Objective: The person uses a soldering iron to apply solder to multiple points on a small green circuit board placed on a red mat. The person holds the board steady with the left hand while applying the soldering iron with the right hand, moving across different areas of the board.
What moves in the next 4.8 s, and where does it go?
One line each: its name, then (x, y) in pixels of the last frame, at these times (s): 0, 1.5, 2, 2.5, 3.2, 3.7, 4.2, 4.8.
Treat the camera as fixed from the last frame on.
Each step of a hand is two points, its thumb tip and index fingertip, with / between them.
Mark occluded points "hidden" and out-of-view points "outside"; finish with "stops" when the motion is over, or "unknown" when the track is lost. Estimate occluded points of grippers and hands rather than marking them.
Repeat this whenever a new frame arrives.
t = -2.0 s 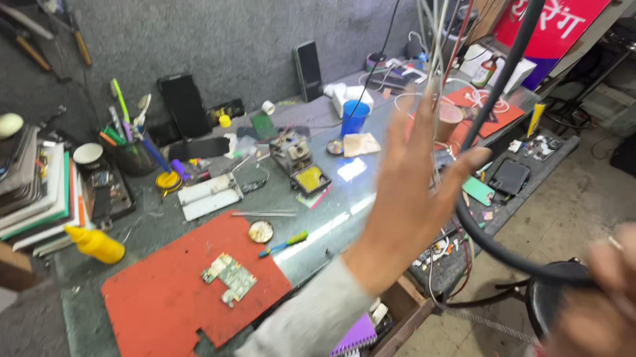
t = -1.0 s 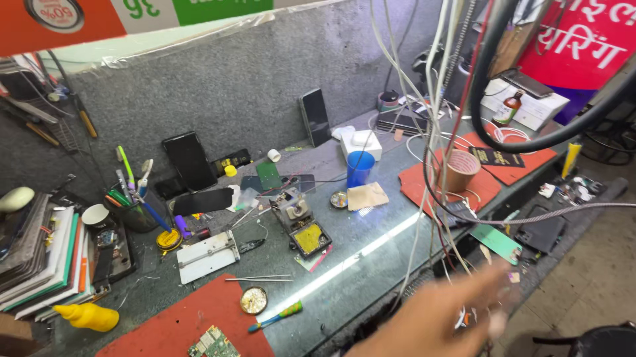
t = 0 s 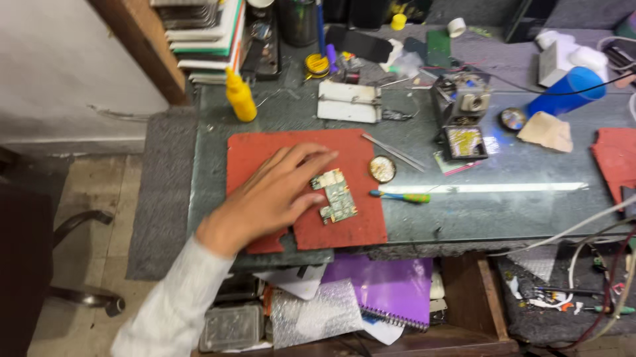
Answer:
small green circuit board: (336, 195) (317, 199) (313, 195) (312, 201) (313, 202) (312, 199) stops
black soldering iron: hidden (390, 206) (379, 202) (370, 202) (361, 221) (350, 219) (358, 227) (355, 232)
left hand: (316, 201)/(332, 156) (302, 199)/(297, 162) (292, 186)/(287, 149) (289, 186)/(287, 150) (288, 185)/(284, 148) (286, 181)/(281, 143) stops
right hand: (632, 202)/(617, 178) (366, 191)/(363, 186) (356, 198)/(351, 189) (348, 195)/(343, 190) (334, 212)/(331, 201) (327, 212)/(327, 199) (331, 216)/(335, 206) (327, 219)/(330, 211)

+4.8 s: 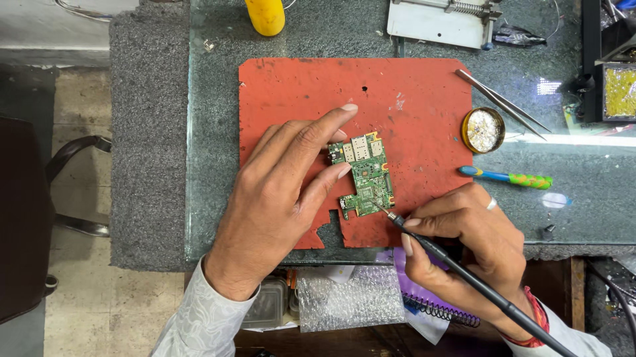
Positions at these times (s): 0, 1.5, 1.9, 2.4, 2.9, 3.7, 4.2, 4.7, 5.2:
small green circuit board: (367, 176) (366, 173) (367, 173) (367, 174) (369, 174) (374, 163) (372, 179) stops
black soldering iron: (463, 271) (454, 266) (456, 269) (455, 267) (461, 271) (498, 239) (490, 245) stops
left hand: (347, 171)/(348, 106) (346, 171)/(348, 103) (346, 171)/(348, 103) (347, 172)/(350, 105) (347, 173)/(350, 103) (361, 207)/(367, 131) (369, 234)/(370, 155) stops
right hand: (408, 233)/(419, 226) (400, 225)/(410, 218) (400, 226)/(410, 219) (402, 229)/(409, 223) (411, 232)/(420, 225) (443, 212)/(460, 201) (423, 211)/(442, 201) stops

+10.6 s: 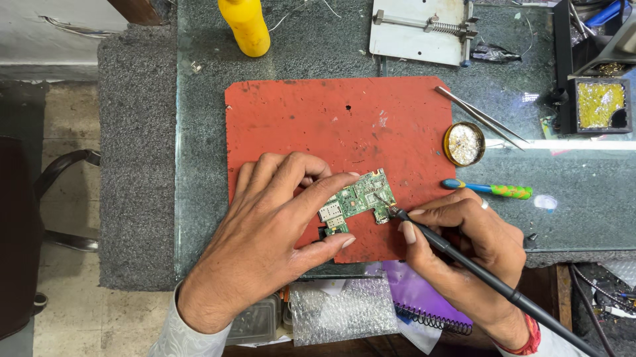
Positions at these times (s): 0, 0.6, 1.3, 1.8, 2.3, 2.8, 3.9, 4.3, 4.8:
small green circuit board: (354, 199) (353, 199) (357, 204) (357, 204) (361, 204) (362, 192) (366, 185) stops
black soldering iron: (468, 264) (469, 263) (481, 264) (489, 271) (505, 261) (505, 266) (491, 252) stops
left hand: (348, 249)/(352, 180) (349, 248)/(353, 180) outside outside (381, 258)/(355, 196) (352, 215)/(380, 152) (350, 191)/(361, 149) stops
right hand: (406, 227)/(423, 219) (405, 226)/(423, 219) (422, 229)/(439, 227) (426, 233)/(442, 231) (438, 229)/(444, 218) (438, 245)/(439, 234) (423, 228)/(430, 216) stops

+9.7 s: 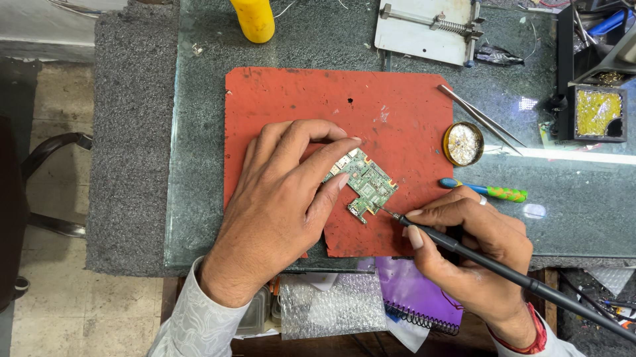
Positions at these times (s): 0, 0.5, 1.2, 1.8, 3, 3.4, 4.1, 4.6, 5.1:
black soldering iron: (477, 259) (478, 258) (479, 258) (490, 259) stops

